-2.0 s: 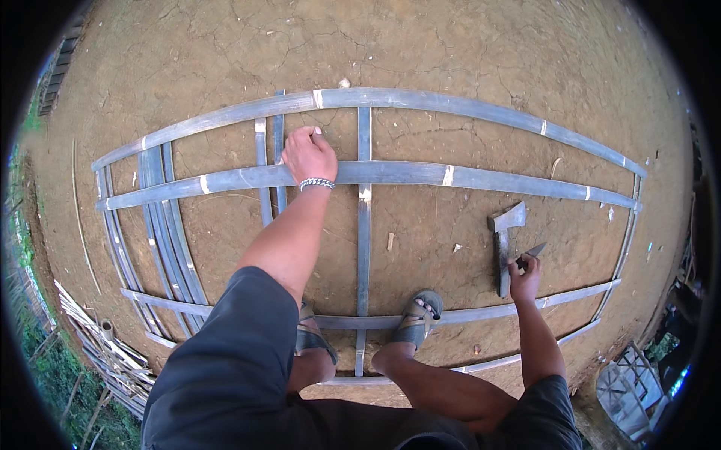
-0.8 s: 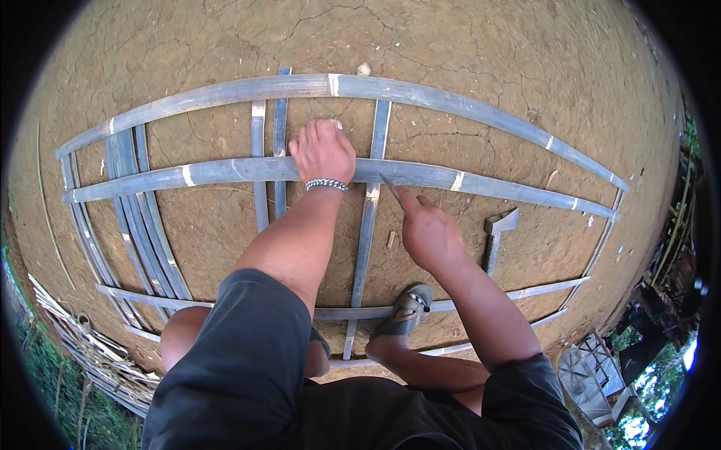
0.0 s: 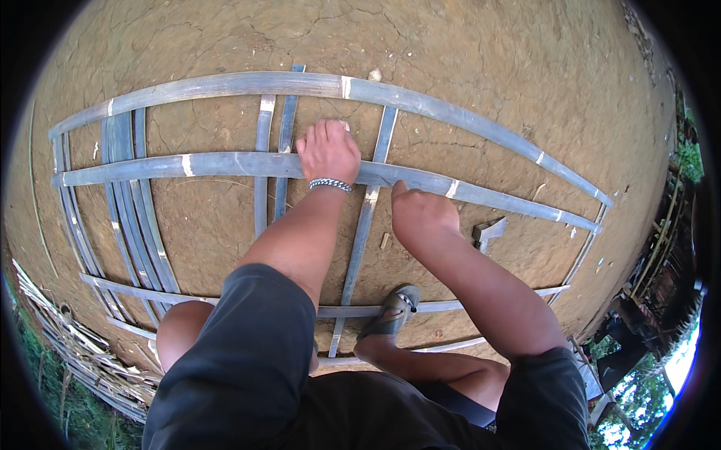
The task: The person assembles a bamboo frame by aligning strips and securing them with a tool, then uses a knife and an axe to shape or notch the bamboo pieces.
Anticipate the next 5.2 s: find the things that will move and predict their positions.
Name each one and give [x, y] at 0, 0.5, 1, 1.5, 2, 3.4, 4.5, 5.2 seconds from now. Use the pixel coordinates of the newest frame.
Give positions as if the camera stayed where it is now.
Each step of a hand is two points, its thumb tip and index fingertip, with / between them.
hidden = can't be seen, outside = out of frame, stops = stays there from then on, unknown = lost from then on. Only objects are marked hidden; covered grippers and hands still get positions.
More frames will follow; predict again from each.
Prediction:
black-handled knife: [389, 183] [387, 181] [386, 183] [378, 182] [379, 181] [395, 207] [394, 187] [439, 244]
left hand: [345, 130]/[339, 129] [348, 132]/[344, 129] [349, 135]/[345, 128] [351, 135]/[346, 128] [351, 135]/[347, 128] [354, 135]/[350, 128] [353, 132]/[349, 127] [370, 167]/[367, 164]
right hand: [410, 209]/[407, 190] [415, 214]/[405, 182] [416, 212]/[405, 181] [404, 211]/[396, 183] [406, 209]/[404, 192] [401, 203]/[397, 200] [405, 200]/[398, 194] [434, 250]/[437, 247]

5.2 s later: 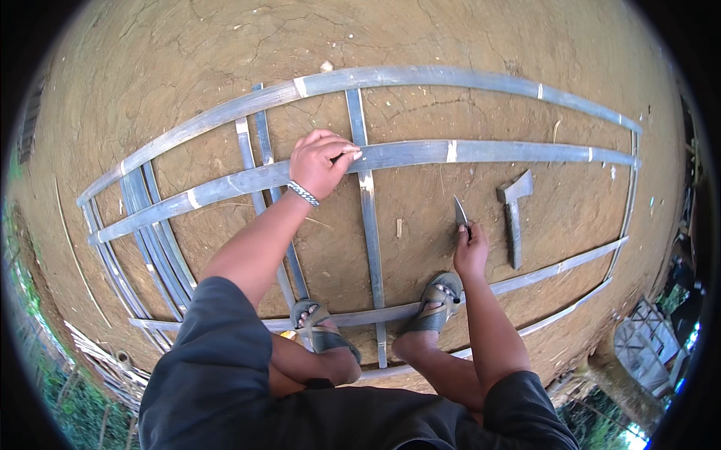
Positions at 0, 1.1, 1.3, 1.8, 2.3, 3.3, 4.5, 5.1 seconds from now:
small axe: [514, 211] [516, 211] [514, 208] [460, 211] [395, 198] [395, 202] [382, 194] [418, 213]
left hand: [355, 155]/[352, 153] [359, 161]/[357, 159] [360, 160]/[358, 159] [361, 162]/[359, 160] [359, 164]/[355, 163] [359, 164]/[353, 164] [332, 140]/[329, 121] [335, 138]/[331, 120]
right hand: [461, 228]/[464, 224] [494, 227]/[516, 220] [501, 232]/[519, 220] [443, 233]/[452, 220] [400, 214]/[407, 182] [398, 214]/[403, 182] [392, 217]/[396, 190] [391, 213]/[397, 197]

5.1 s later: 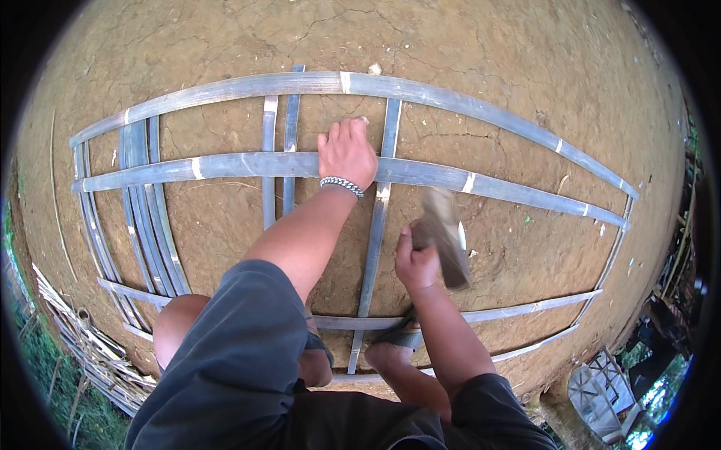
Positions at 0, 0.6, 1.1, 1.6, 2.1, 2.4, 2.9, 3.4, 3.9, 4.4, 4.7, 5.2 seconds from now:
small axe: [439, 238] [432, 218] [403, 208] [414, 200] [502, 241] [524, 270] [508, 275] stops
left hand: [363, 142]/[363, 123] [361, 142]/[364, 123] [359, 141]/[361, 125] [358, 143]/[360, 126] [356, 138]/[360, 124] [324, 146]/[313, 123] [236, 369]/[229, 368] [255, 415]/[248, 414] outside outside [315, 401]/[310, 396] [310, 369]/[297, 362]
right hand: [401, 228]/[409, 214] [402, 229]/[415, 205] [402, 231]/[412, 210] [406, 223]/[416, 197] [486, 255]/[500, 236] [507, 285]/[523, 269] [473, 371]/[493, 352] [441, 437]/[447, 425] outside/[468, 440] [422, 416]/[429, 401] [399, 373]/[400, 359] [407, 369]/[408, 357]

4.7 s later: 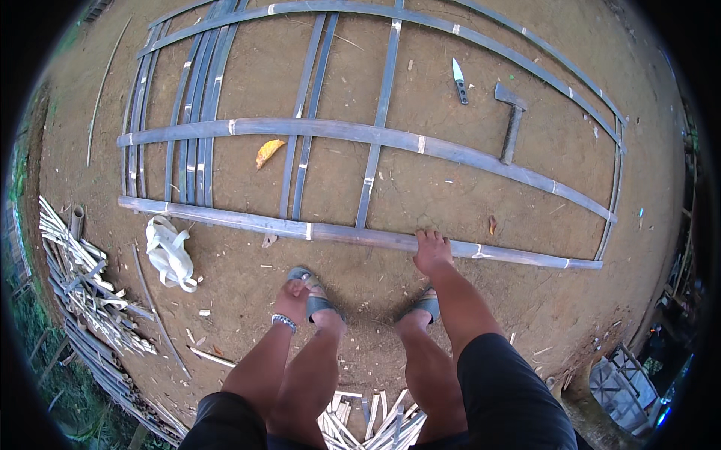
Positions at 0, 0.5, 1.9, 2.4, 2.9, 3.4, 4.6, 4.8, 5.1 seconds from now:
left hand: [310, 287]/[304, 285] [314, 232]/[301, 219] [300, 250]/[280, 245] [340, 370]/[317, 359] [342, 392]/[319, 383] [340, 388]/[320, 382] [304, 370]/[283, 362] [293, 345]/[277, 333] [342, 268]/[324, 248]
right hand: [421, 254]/[421, 235] [429, 258]/[430, 239] [430, 283]/[434, 257] [451, 368]/[434, 378] [451, 357]/[435, 359] [448, 360]/[432, 361] [431, 362]/[412, 372] [436, 358]/[436, 370] [486, 321]/[495, 319]

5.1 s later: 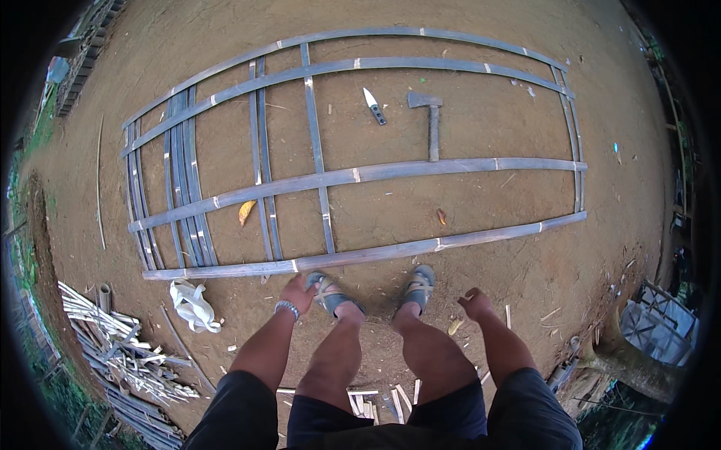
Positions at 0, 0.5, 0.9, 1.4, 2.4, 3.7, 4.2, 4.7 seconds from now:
small axe: [433, 120] [433, 120] [433, 120] [433, 120] [433, 120] [433, 120] [434, 110] [426, 105]
bamboo lattice frame: [314, 124] [314, 124] [310, 122] [367, 114] [372, 102] [379, 107] [387, 108] [385, 106]
left hand: [315, 286]/[300, 274] [284, 193]/[284, 177] [279, 190]/[280, 178] [336, 182]/[334, 168] [347, 164]/[338, 148] [357, 255]/[352, 239] [360, 256]/[355, 239] [378, 235]/[364, 217]
right hand: [456, 299]/[467, 296] [473, 180]/[470, 160] [473, 169]/[469, 158] [512, 168]/[509, 159] [480, 168]/[484, 147] [438, 142]/[455, 136] [428, 128]/[436, 126] [420, 135]/[429, 124]

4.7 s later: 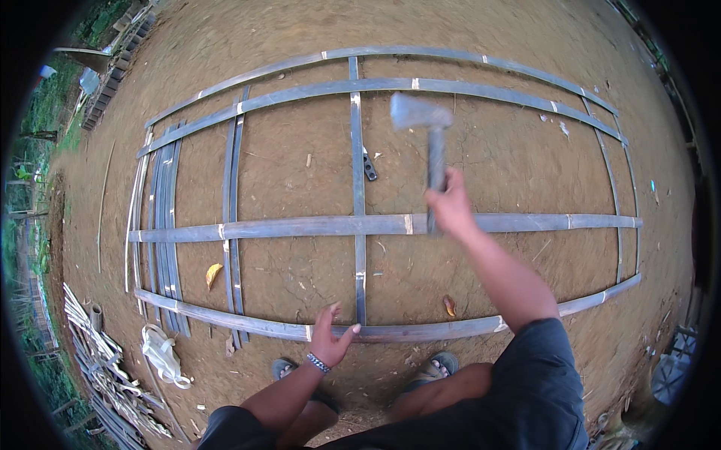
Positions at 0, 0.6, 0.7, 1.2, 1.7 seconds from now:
black-handled knife: [368, 164] [368, 164] [373, 166] [373, 154] [425, 155]
small axe: [434, 150] [298, 285] [303, 297] [327, 324] [329, 323]
left hand: [361, 328]/[346, 303] [320, 298]/[319, 297] [326, 310]/[323, 309] [351, 335]/[347, 334] [352, 336]/[349, 337]
right hand: [427, 194]/[441, 177] [375, 185]/[377, 169] [377, 180]/[377, 164] [377, 180]/[377, 160] [405, 169]/[412, 166]

